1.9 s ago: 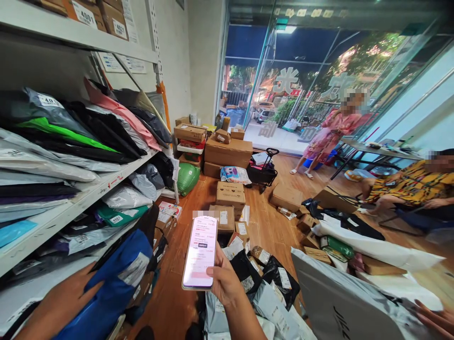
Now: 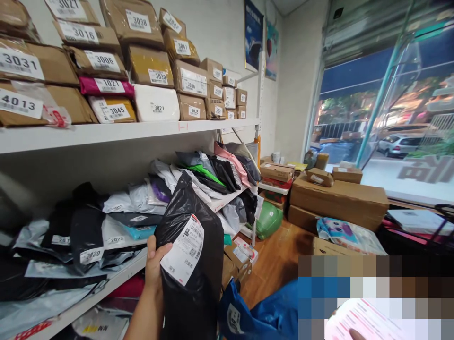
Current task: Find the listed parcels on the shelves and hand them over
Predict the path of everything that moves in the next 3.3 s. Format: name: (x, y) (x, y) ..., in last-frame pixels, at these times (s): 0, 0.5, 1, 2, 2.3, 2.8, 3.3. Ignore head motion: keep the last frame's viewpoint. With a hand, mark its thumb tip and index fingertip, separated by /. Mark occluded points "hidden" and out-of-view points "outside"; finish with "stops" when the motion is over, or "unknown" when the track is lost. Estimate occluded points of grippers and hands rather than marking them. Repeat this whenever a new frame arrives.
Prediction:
smartphone: hidden hidden (364, 299) (301, 244) (381, 309) outside hidden
blue plastic mailer bag: hidden hidden (271, 303) (228, 263) (238, 262) (273, 260) (278, 257)
black plastic mailer bag: (190, 260) (187, 257) (197, 267) hidden hidden hidden hidden
left hand: (170, 242)/(154, 255) (169, 240)/(152, 253) (183, 234)/(166, 244) (239, 232)/(238, 228) (256, 228)/(248, 225) (299, 226)/(286, 224) (302, 226)/(292, 222)

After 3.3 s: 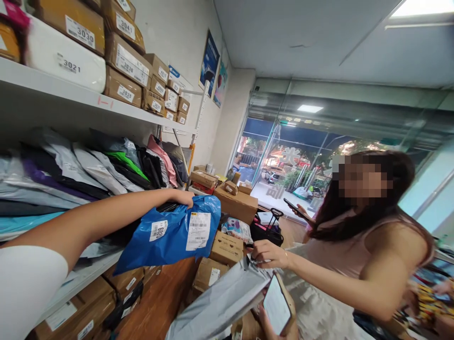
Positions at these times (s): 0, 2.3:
blue plastic mailer bag: (172, 234) (265, 327)
left hand: (195, 210)/(189, 207) (280, 297)/(279, 303)

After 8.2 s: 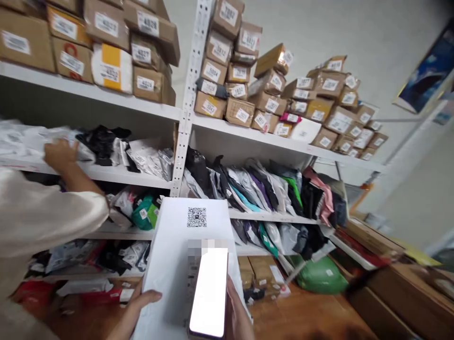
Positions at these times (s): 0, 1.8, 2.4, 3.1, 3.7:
smartphone: (210, 291) (235, 328) (230, 325) (234, 338) (228, 319)
right hand: (228, 276)/(215, 271) (248, 280)/(226, 285) (246, 305)/(240, 298) (250, 289)/(228, 293) (239, 305)/(236, 301)

